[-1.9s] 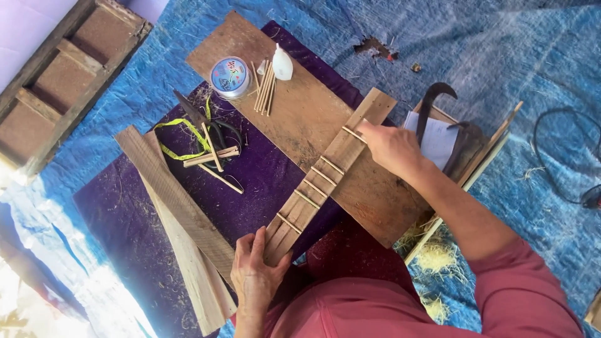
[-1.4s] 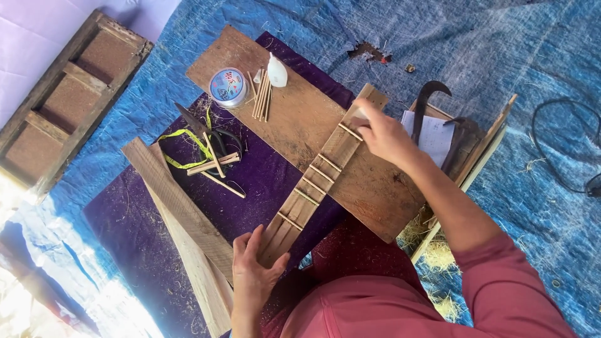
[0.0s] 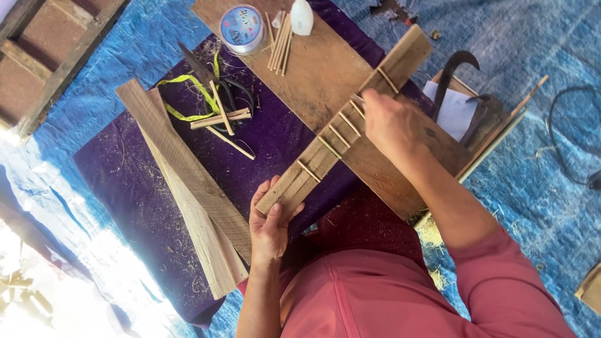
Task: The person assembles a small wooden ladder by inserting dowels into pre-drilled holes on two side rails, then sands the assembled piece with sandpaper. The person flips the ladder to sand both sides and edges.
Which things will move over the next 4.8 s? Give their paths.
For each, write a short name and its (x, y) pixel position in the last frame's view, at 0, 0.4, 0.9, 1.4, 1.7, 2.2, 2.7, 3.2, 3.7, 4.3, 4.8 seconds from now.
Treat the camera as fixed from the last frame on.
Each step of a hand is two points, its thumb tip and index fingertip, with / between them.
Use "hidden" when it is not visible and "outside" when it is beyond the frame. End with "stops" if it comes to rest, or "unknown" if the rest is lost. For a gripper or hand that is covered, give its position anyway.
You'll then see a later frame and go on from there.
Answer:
wooden slat with dowel rungs: (344, 124) (342, 126) (352, 131) (352, 129) (354, 129) (353, 131) (355, 132) (358, 126) (354, 124) (348, 140) (355, 136)
folded piece of sandpaper: (358, 99) (385, 122) (361, 104) (379, 80) (384, 77) (422, 39) (417, 39) (347, 118) (321, 149) (349, 133) (334, 135)
left hand: (278, 203)/(266, 184) (287, 209)/(265, 187) (295, 209)/(290, 196) (295, 208)/(290, 195) (294, 210)/(290, 194) (294, 209)/(289, 194) (297, 206)/(295, 191) (301, 205)/(296, 190) (300, 205)/(295, 192) (289, 216)/(247, 188) (279, 212)/(263, 191)
right hand: (365, 106)/(366, 106) (393, 132)/(388, 132) (376, 110)/(365, 111) (391, 91)/(385, 93) (408, 79)/(399, 95) (435, 38)/(431, 49) (430, 36)/(424, 42) (361, 121)/(358, 125) (335, 158)/(329, 151) (364, 137)/(354, 133) (368, 129)/(362, 128)

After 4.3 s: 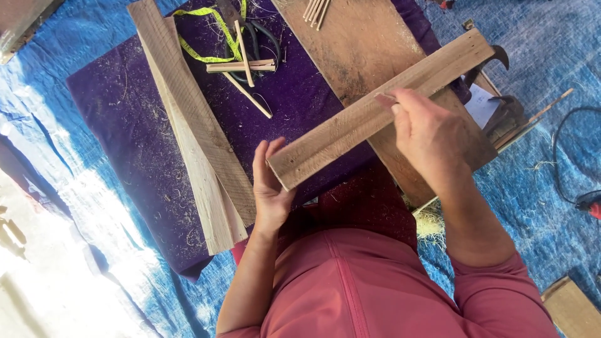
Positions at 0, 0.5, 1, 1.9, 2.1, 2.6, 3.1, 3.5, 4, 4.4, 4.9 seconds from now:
wooden slat with dowel rungs: (380, 108) (386, 106) (387, 103) (409, 100) (407, 105) (402, 102) (393, 103) (395, 100) (390, 93) (380, 97) (383, 98)
folded piece of sandpaper: (386, 100) (366, 100) (349, 101) (400, 86) (413, 82) (467, 51) (510, 25) (470, 36) (514, 15) (499, 30) (482, 46)
left hand: (299, 179)/(262, 141) (290, 174)/(275, 149) (289, 172)/(275, 146) (298, 179)/(292, 168) (304, 176)/(299, 162) (301, 173)/(297, 160) (297, 171)/(290, 160) (296, 171)/(290, 158) (294, 166)/(285, 151) (283, 157)/(279, 148) (286, 159)/(280, 153)
right hand: (401, 107)/(390, 100) (398, 102)/(393, 100) (362, 118)/(354, 111) (298, 174)/(286, 169) (424, 96)/(421, 85) (486, 59)/(473, 64) (521, 29)/(513, 33) (498, 48)/(472, 38) (522, 24)/(520, 14) (420, 80)/(418, 76) (496, 47)/(489, 48)

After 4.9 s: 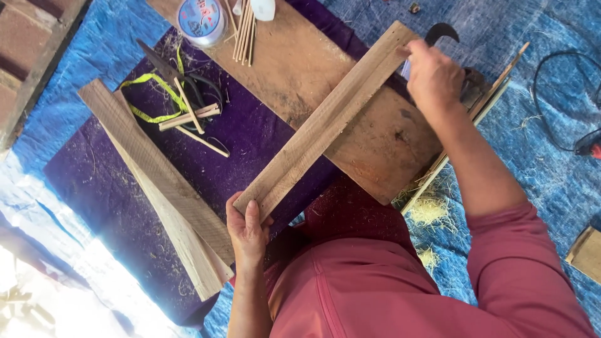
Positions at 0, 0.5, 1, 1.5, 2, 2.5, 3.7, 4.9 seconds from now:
wooden slat with dowel rungs: (327, 120) (322, 124) (325, 122) (324, 129) (326, 131) (324, 128) (322, 125) (310, 131)
folded piece of sandpaper: (403, 50) hidden hidden hidden hidden (351, 127) (339, 109) hidden
left hand: (251, 202)/(247, 195) (252, 205)/(246, 196) (252, 203)/(246, 197) (245, 206)/(241, 196) (248, 209)/(243, 199) (248, 214)/(242, 198) (245, 193)/(242, 185) (239, 197)/(237, 187)
right hand: (415, 47)/(410, 49) (412, 35)/(413, 40) (412, 37)/(408, 41) (404, 51)/(404, 43) (372, 84)/(368, 82) (361, 132)/(356, 127) (347, 116)/(342, 113) (366, 109)/(354, 107)

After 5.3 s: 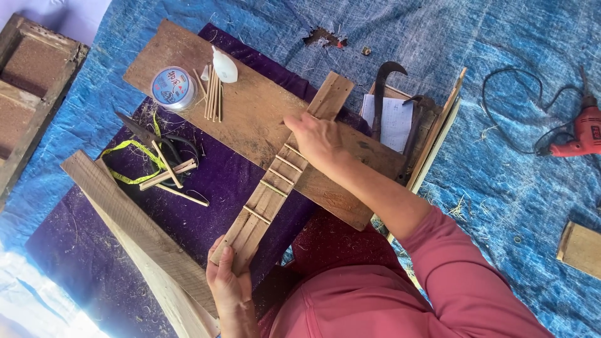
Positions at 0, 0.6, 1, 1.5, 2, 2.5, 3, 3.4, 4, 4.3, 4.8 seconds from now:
wooden slat with dowel rungs: (284, 171) (290, 171) (285, 169) (288, 166) (299, 148) (304, 149) (307, 175) (294, 185) (294, 182) (289, 183) (285, 185)
folded piece of sandpaper: (285, 122) (296, 154) (319, 163) (348, 174) (379, 186) (390, 195) (387, 191) (355, 157) (335, 103) (342, 101) (352, 97)
left hand: (227, 246)/(225, 236) (233, 250)/(227, 241) (228, 251)/(224, 244) (229, 252)/(225, 243) (260, 229)/(251, 205) (263, 226)/(253, 206) (233, 260)/(233, 243) (226, 266)/(225, 253) (227, 260)/(223, 251) (224, 260)/(221, 253) (222, 261)/(219, 252)
right hand: (304, 126)/(288, 120) (314, 165)/(297, 154) (320, 177)/(299, 168) (323, 181)/(300, 169) (381, 186)/(378, 178) (392, 197)/(391, 185) (389, 196)/(390, 183) (367, 158)/(360, 157) (347, 97)/(340, 104) (338, 114)/(329, 122) (348, 100)/(339, 113)

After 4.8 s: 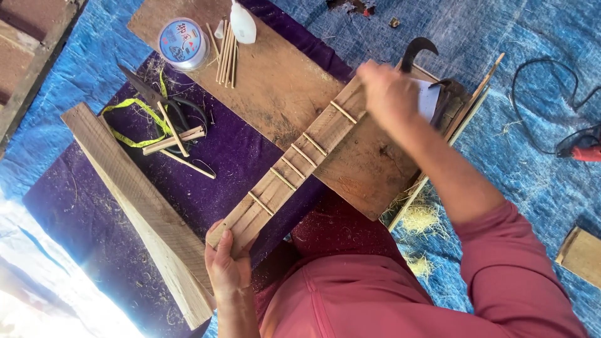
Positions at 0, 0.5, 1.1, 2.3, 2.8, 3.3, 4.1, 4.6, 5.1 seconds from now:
wooden slat with dowel rungs: (298, 160) (297, 169) (303, 166) (311, 151) (323, 160) (312, 162) (297, 155) (304, 136) (308, 135)
folded piece of sandpaper: (383, 70) (395, 67) (404, 81) (367, 101) (395, 55) (385, 49) (354, 44) (375, 30) (344, 52)
left hand: (226, 231)/(224, 222) (219, 240)/(215, 232) (222, 237)/(210, 223) (231, 234)/(239, 257) (247, 236)/(254, 221) (259, 270)/(258, 236) (274, 254)/(253, 222) (260, 229)/(257, 219) (266, 232)/(260, 218)
right hand: (378, 73)/(366, 86) (404, 68)/(396, 64) (414, 87)/(409, 75) (374, 103)/(367, 108) (404, 61)/(399, 50) (390, 58)/(391, 57) (360, 53)/(358, 35) (378, 35)/(377, 26) (359, 50)/(354, 55)

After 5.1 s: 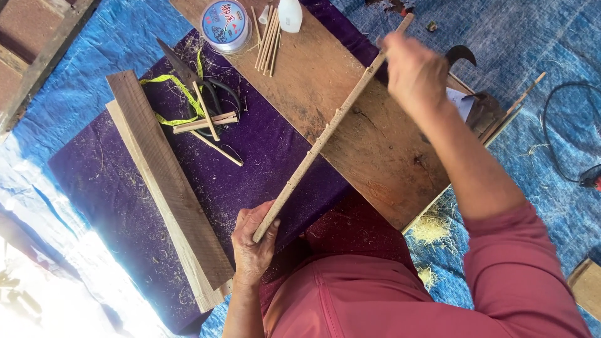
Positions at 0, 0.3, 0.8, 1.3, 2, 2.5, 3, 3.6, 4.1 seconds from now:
wooden slat with dowel rungs: (333, 127) (336, 128) (338, 134) (342, 131) stops
folded piece of sandpaper: (382, 45) (413, 10) (363, 83) (407, 49) (400, 47) (337, 123) (340, 118) (322, 137) (284, 189)
right hand: (398, 45)/(391, 50) (428, 16)/(423, 30) (378, 81)/(373, 87) (414, 51)/(411, 44) (408, 49)/(408, 48) (361, 123)/(348, 133) (352, 132)/(347, 130) (338, 149)/(328, 147) (298, 194)/(288, 192)

